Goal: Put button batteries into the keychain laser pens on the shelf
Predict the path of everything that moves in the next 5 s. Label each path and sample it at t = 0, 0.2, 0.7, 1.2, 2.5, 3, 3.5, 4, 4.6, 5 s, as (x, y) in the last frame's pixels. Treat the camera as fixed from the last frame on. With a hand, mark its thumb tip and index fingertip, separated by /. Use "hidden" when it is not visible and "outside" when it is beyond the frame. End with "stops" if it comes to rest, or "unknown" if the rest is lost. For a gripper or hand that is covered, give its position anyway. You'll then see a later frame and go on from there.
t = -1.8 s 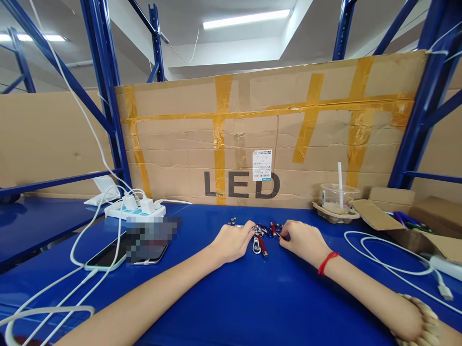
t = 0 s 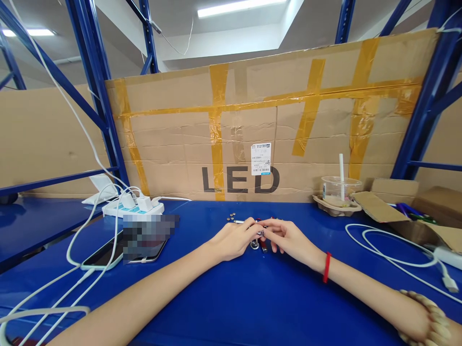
bunch of keychain laser pens with metal clasp: (258, 239) (258, 239) (259, 240) (258, 239) (263, 247) (268, 249) (269, 246) (258, 238) stops
left hand: (257, 236)/(259, 234) (256, 234)/(258, 231) (255, 234)/(259, 232) (255, 234)/(259, 230) (260, 247)/(263, 248) (261, 249)/(263, 249) (261, 244)/(265, 241) (252, 225)/(256, 223) (254, 225)/(254, 224) (257, 230)/(255, 230)
right hand: (261, 229)/(256, 226) (263, 224)/(256, 224) (260, 231)/(255, 227) (262, 229)/(257, 225) (259, 253)/(258, 259) (264, 256)/(262, 261) (261, 249)/(258, 255) (259, 237)/(256, 242) (266, 225)/(257, 228) (269, 221)/(257, 216)

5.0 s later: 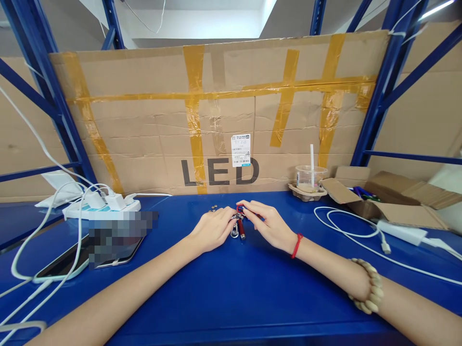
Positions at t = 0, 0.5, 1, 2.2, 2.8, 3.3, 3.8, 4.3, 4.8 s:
left hand: (234, 220)/(233, 220) (233, 219)/(234, 224) (231, 216)/(234, 225) (236, 210)/(237, 221) (240, 221)/(239, 223) (238, 222)/(238, 224) (239, 226)/(242, 225) (239, 222)/(243, 216) (237, 220)/(240, 219)
right hand: (245, 210)/(235, 206) (242, 214)/(232, 207) (239, 214)/(229, 207) (240, 212)/(236, 205) (241, 219)/(241, 218) (240, 222)/(241, 220) (239, 225)/(240, 225) (239, 218)/(237, 216) (240, 216)/(238, 215)

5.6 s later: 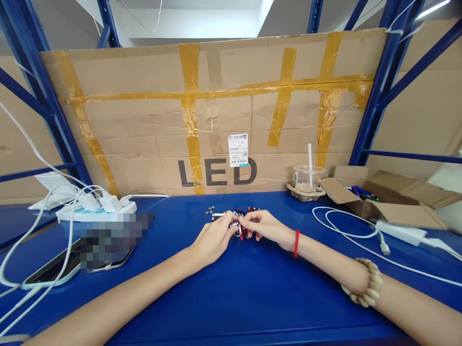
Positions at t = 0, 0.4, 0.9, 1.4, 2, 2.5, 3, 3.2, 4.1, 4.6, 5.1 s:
bunch of keychain laser pens with metal clasp: (241, 231) (238, 230) (238, 226) (234, 224) (238, 227) (241, 230) (241, 230) (240, 229) (238, 227) stops
blue laser pen: (234, 225) (233, 222) (232, 222) (231, 223) (237, 220) (245, 223) (246, 223) (246, 219) (247, 218) (249, 216) (250, 214)
left hand: (236, 226)/(238, 224) (235, 223)/(238, 223) (239, 224)/(241, 225) (237, 222)/(236, 212) (236, 219)/(235, 228) (238, 225)/(237, 229) (240, 228)/(238, 212) (237, 220)/(231, 205) (217, 201)/(222, 203) (215, 202)/(224, 205) (216, 202)/(225, 206)
right hand: (237, 219)/(241, 229) (236, 213)/(234, 214) (236, 212)/(226, 223) (237, 211)/(226, 215) (245, 202)/(229, 208) (234, 220)/(236, 232) (232, 223)/(247, 236) (234, 216)/(243, 234) (234, 220)/(238, 231) (236, 218)/(242, 228) (238, 215)/(244, 226)

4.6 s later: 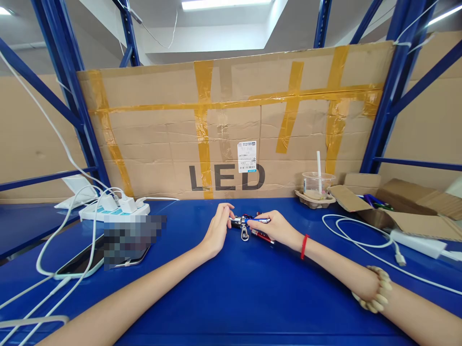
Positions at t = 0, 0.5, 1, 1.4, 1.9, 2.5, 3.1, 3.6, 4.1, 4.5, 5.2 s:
blue laser pen: (259, 220) (260, 219) (260, 219) (258, 221) (256, 220) (256, 222) (254, 226) (248, 225) (256, 223) stops
left hand: (227, 205)/(234, 209) (227, 206)/(235, 210) (227, 206)/(235, 211) (237, 211)/(239, 216) (246, 221)/(245, 224) (247, 226)/(244, 235) (243, 228)/(244, 234) (246, 227)/(246, 235) (227, 204)/(233, 212) (236, 211)/(238, 217) (250, 227)/(258, 222)
right hand: (247, 222)/(252, 232) (248, 219)/(254, 230) (248, 221)/(253, 229) (246, 223)/(254, 232) (246, 221)/(248, 230) (247, 220)/(241, 212) (246, 225)/(246, 238) (247, 223)/(247, 239) (248, 221)/(247, 235) (246, 225)/(246, 235) (261, 201)/(247, 208)

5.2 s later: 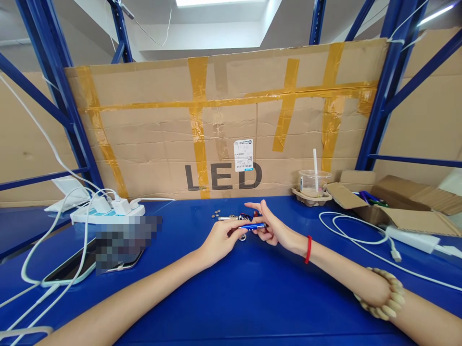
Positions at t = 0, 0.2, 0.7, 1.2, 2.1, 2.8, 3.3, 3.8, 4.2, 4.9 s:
bunch of keychain laser pens with metal clasp: (243, 232) (243, 229) (240, 223) stops
blue laser pen: (254, 226) (255, 229) (250, 230) (251, 231) (251, 232) (252, 232) (250, 235) (251, 237) stops
left hand: (247, 227)/(255, 222) (252, 232)/(260, 229) (250, 232)/(259, 231) (250, 225)/(246, 224) (226, 207)/(234, 211) (226, 210)/(236, 212) stops
right hand: (257, 201)/(243, 208) (262, 198)/(249, 200) (245, 215)/(240, 212) (241, 221)/(259, 239) (243, 237)/(261, 242) (243, 237)/(257, 244) (242, 242)/(262, 246) (243, 243)/(266, 246) (242, 245)/(267, 247) (244, 247)/(267, 249)

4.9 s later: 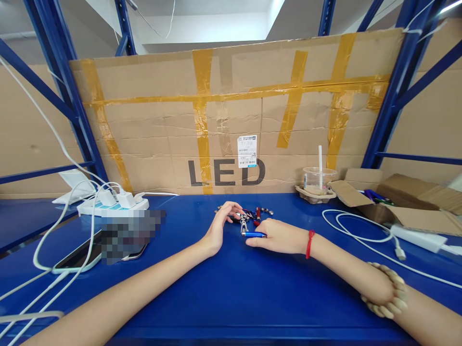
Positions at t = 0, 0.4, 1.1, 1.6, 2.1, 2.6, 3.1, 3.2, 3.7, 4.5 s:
blue laser pen: (255, 235) (255, 230) (215, 241) (206, 235) (197, 229) (190, 225) hidden hidden hidden hidden
left hand: (230, 205)/(241, 210) (253, 223)/(253, 221) (200, 193)/(209, 199) (187, 189)/(195, 195) (212, 200)/(211, 202) (199, 193)/(200, 199) (209, 216)/(202, 216) (208, 211)/(202, 214) (207, 215)/(205, 215) (205, 214)/(205, 215)
right hand: (246, 241)/(269, 244) (246, 236)/(260, 243) (207, 244)/(221, 242) (184, 227)/(181, 220) (238, 197)/(234, 199) (236, 226)/(240, 219) (239, 223)/(235, 219) stops

